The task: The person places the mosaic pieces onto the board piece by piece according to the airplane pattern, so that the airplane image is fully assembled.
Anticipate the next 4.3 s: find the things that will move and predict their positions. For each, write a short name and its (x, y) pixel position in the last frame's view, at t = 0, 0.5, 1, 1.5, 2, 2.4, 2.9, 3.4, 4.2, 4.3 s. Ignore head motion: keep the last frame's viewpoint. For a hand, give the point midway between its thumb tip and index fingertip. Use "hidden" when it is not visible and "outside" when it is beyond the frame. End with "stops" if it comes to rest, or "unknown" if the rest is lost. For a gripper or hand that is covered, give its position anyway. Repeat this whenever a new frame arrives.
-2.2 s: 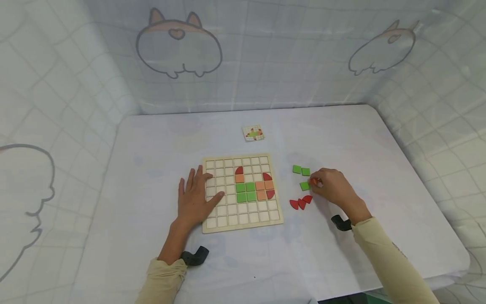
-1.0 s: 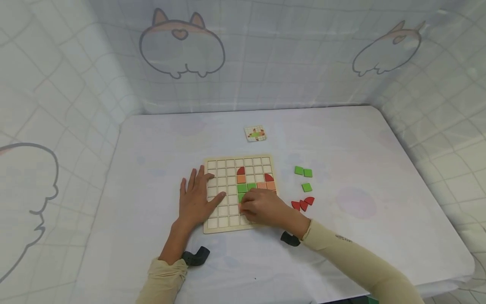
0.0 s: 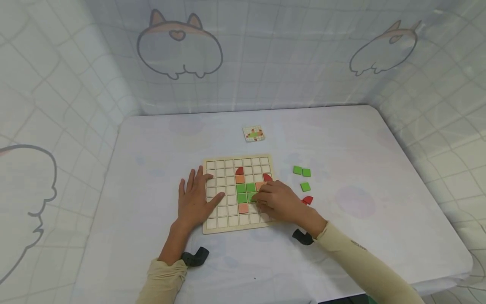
red quarter-circle tile: (294, 205) (294, 205) (294, 205) (293, 205) (266, 210) (243, 219) stops
right hand: (249, 205) (296, 191) (296, 191) (288, 210) (261, 213) (238, 220) (236, 222) (251, 215) (294, 189) (290, 188)

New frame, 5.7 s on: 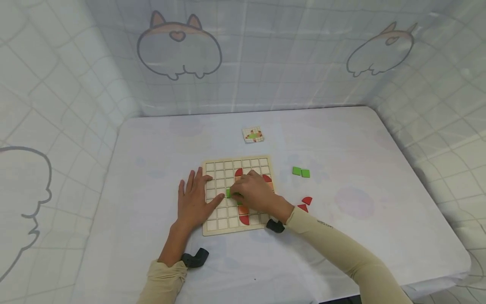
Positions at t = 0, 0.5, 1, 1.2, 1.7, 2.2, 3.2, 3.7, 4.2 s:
green square tile: (297, 171) (297, 171) (297, 171) (297, 171) (297, 172) (294, 170) (231, 200) stops
right hand: (225, 198) (227, 194) (246, 188) (261, 185) (293, 179) (286, 174) (224, 205) (223, 207) (258, 194)

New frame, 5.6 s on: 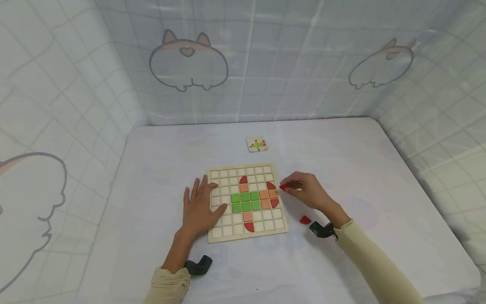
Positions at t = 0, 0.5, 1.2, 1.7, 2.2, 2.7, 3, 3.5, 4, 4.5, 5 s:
red quarter-circle tile: (285, 187) (229, 195) (226, 200) stops
green square tile: (308, 183) (308, 183) (308, 183) (308, 183) (308, 183) (310, 184) (311, 185) (293, 185) (243, 199) (226, 212) (225, 210)
right hand: (276, 191) (222, 196) (216, 203) (217, 204) (241, 194) (285, 187) (300, 188) (282, 188) (231, 203) (215, 217) (218, 217)

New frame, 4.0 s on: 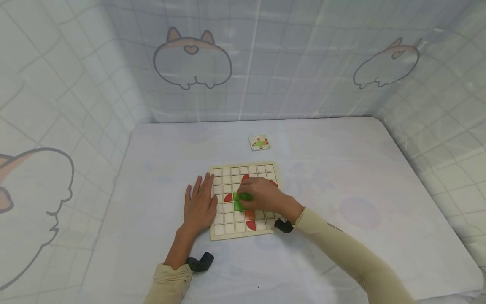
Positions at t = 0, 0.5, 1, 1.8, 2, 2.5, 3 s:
green square tile: (245, 197) (228, 209) stops
red quarter-circle tile: (307, 219) (307, 219) (307, 219) (307, 219) (305, 219) (298, 210) (243, 195)
right hand: (233, 201) (217, 214) (221, 214) (292, 215) (296, 221) (288, 216) (239, 199)

